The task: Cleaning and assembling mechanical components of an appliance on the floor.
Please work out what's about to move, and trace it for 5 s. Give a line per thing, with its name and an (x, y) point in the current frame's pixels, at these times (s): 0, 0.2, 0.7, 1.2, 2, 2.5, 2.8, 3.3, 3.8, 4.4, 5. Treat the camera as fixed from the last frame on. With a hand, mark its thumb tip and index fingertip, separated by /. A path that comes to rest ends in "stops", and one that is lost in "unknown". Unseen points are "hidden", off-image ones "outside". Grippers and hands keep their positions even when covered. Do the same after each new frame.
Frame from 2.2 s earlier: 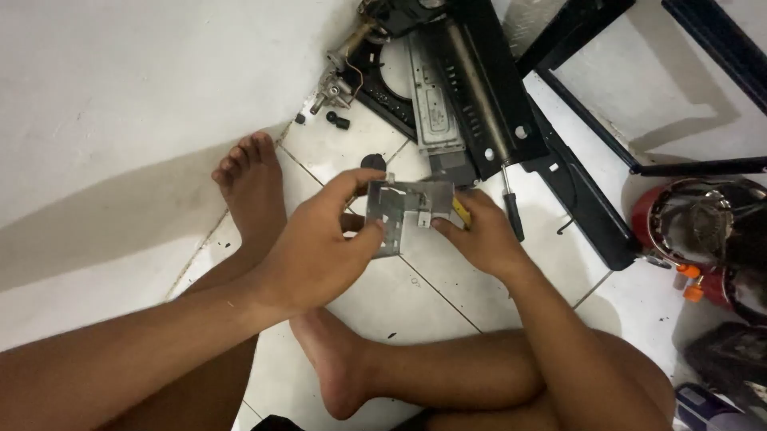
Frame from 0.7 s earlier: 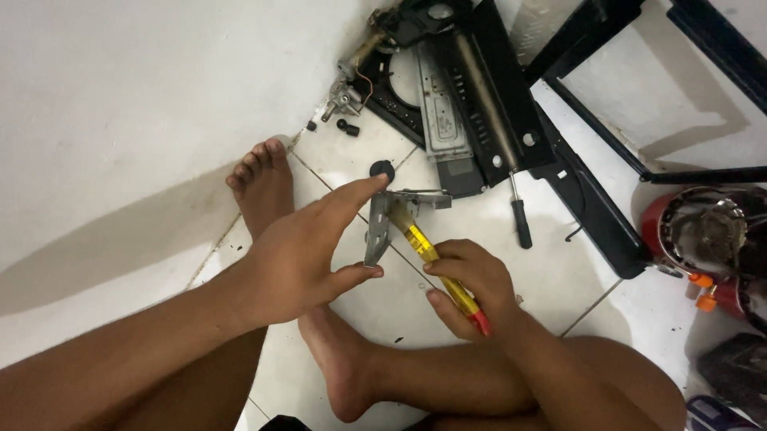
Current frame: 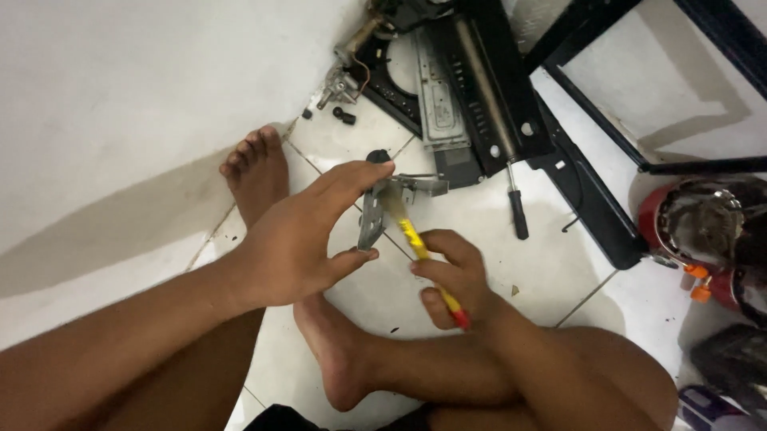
gray sheet-metal bracket: (382, 201) (382, 198) (382, 197) (382, 199) (382, 198) (398, 213) (398, 209) (397, 210) (425, 242) (437, 250) (444, 254)
yellow paintbrush with red tip: (423, 254) (409, 237) (431, 249) (433, 245) (438, 252) (467, 311) stops
left hand: (359, 264)/(386, 165) (359, 258)/(384, 161) (363, 256)/(385, 159) (368, 256)/(390, 164) (379, 263)/(380, 165) (389, 262)/(373, 161) (393, 259)/(380, 178) (395, 259)/(380, 185) (426, 303)/(432, 220) (433, 307)/(440, 205) (438, 303)/(441, 215)
right hand: (423, 288)/(412, 266) (404, 253)/(396, 234) (422, 280)/(421, 255) (416, 267)/(423, 259) (463, 279)/(425, 252) (429, 235)/(428, 220) (426, 240)/(421, 221) (425, 238)/(423, 221) (427, 236)/(438, 220) (441, 225)/(452, 217) (442, 230)/(449, 227)

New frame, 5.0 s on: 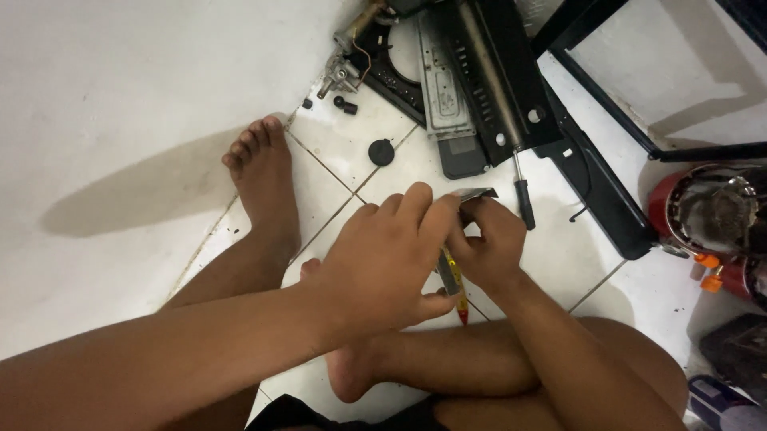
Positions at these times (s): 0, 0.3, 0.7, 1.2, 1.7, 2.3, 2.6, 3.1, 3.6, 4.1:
gray sheet-metal bracket: (451, 239) (433, 240) (418, 240) (407, 237) (418, 240) (426, 238) (426, 234) (417, 221) (366, 201) (348, 217)
left hand: (445, 290)/(449, 199) (418, 292)/(420, 212) (408, 296)/(403, 209) (402, 296)/(390, 204) (424, 309)/(401, 194) (442, 301)/(415, 208) (445, 298)/(414, 210) (428, 285)/(399, 186) (371, 265)/(351, 166) (349, 278)/(347, 180)
right hand: (449, 215)/(457, 211) (460, 214)/(471, 224) (445, 211)/(452, 211) (437, 209)/(445, 206) (440, 217)/(448, 215) (444, 220)/(456, 224) (445, 221)/(455, 224) (450, 213)/(459, 206) (456, 197)/(466, 192) (451, 198)/(443, 188)

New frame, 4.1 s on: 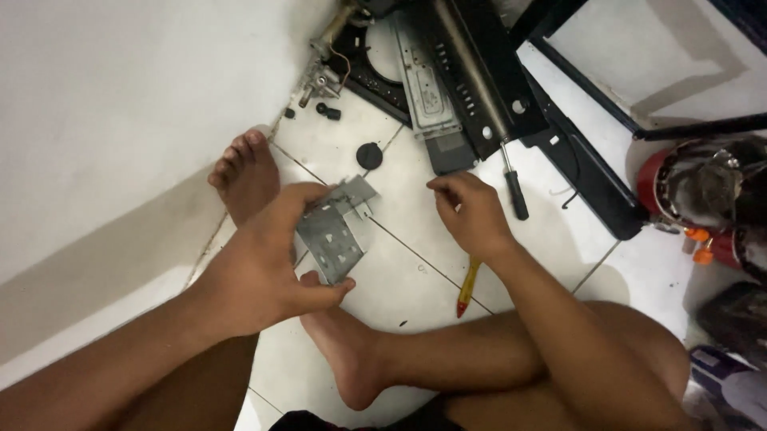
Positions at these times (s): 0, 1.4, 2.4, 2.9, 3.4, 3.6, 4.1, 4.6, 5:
gray sheet-metal bracket: (333, 230) (331, 221) (355, 246) (376, 252) (378, 270) (376, 270) (371, 271) (381, 268) (382, 274)
yellow paintbrush with red tip: (470, 279) (463, 253) (442, 216) (414, 218) (419, 238) (410, 237) (408, 248) (431, 228) (412, 241)
left hand: (338, 292)/(329, 193) (342, 285)/(339, 172) (286, 279)/(358, 238) (387, 309)/(359, 225) (380, 340)/(371, 248) (372, 342)/(378, 245) (367, 333)/(366, 252) (373, 332)/(373, 246) (375, 335)/(377, 249)
right hand: (441, 198)/(433, 188) (477, 221)/(487, 222) (437, 219)/(435, 220) (415, 230)/(401, 215) (418, 252)/(411, 243) (411, 250)/(408, 241) (410, 256)/(394, 246) (416, 231)/(417, 223) (405, 245)/(396, 237)

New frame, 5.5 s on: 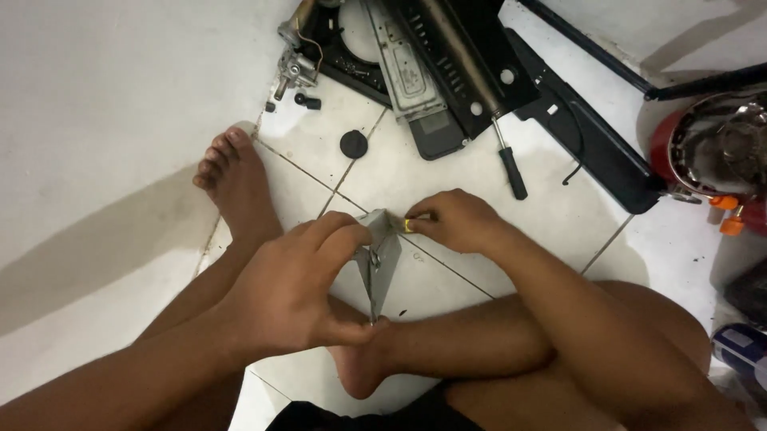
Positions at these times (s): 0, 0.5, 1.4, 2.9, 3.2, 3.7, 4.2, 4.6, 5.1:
gray sheet-metal bracket: (379, 259) (376, 259) (386, 215) (384, 212) (384, 211) (397, 203) (366, 211) stops
yellow paintbrush with red tip: (417, 223) (417, 201) (489, 152) (472, 179) (490, 147) (486, 147) (502, 137) (496, 148) (492, 155)
left hand: (370, 329)/(371, 237) (372, 329)/(366, 241) (329, 288)/(333, 195) (309, 257)/(319, 221) (312, 261)/(323, 226) (356, 258)/(374, 222) (453, 211)/(411, 158) (454, 212)/(413, 166) (453, 212)/(416, 162)
right hand: (416, 228)/(412, 224) (413, 208)/(412, 199) (468, 166)/(477, 169) (464, 205)/(468, 195) (478, 164)/(486, 157) (511, 145)/(467, 128) (492, 115)/(472, 133) (463, 160)/(466, 155) (465, 174)/(471, 160)

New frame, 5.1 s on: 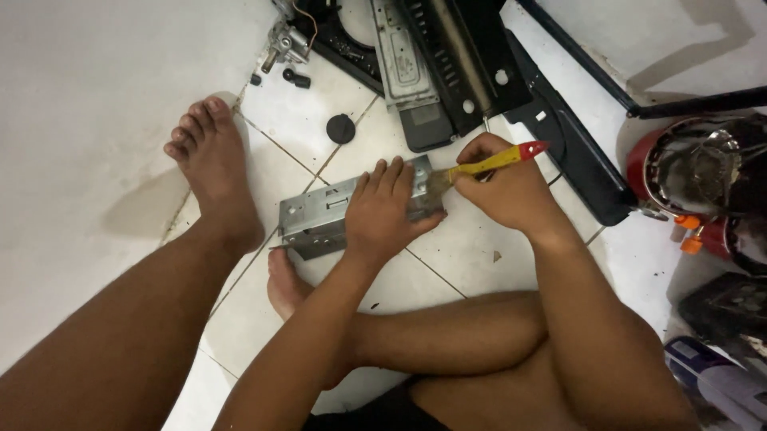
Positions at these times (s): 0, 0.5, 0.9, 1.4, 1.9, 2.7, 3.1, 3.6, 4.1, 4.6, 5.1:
right hand: (458, 181)/(463, 167) (457, 165)/(457, 153) (454, 173)/(453, 158) (449, 171)/(451, 158) (450, 174)/(449, 161) (456, 174)/(450, 162) (447, 175)/(446, 162) (447, 174)/(447, 162) (449, 175)/(446, 162) (452, 178)/(449, 165) (466, 176)/(458, 163)

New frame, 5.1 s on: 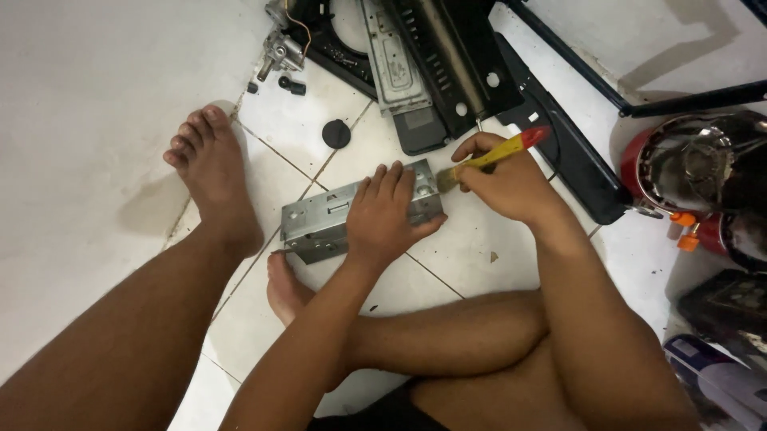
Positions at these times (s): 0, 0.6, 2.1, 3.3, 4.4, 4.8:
gray sheet-metal bracket: (354, 213) (356, 212) (390, 227) stops
yellow paintbrush with red tip: (491, 157) (495, 137) (481, 138) (476, 135) (466, 147) (465, 146)
long black panel with gray patch: (421, 129) (421, 129) (397, 103) (399, 103) (397, 99) (390, 86)
left hand: (444, 219)/(408, 170) (440, 196)/(414, 170) (443, 182)/(438, 169) (450, 176)/(444, 176) (438, 186)/(439, 172) (416, 172)/(418, 156)
right hand: (464, 179)/(456, 165) (475, 140)/(476, 161) (465, 146)/(462, 148) (467, 146)/(467, 141) (460, 160)/(459, 135) (459, 164)/(456, 138)

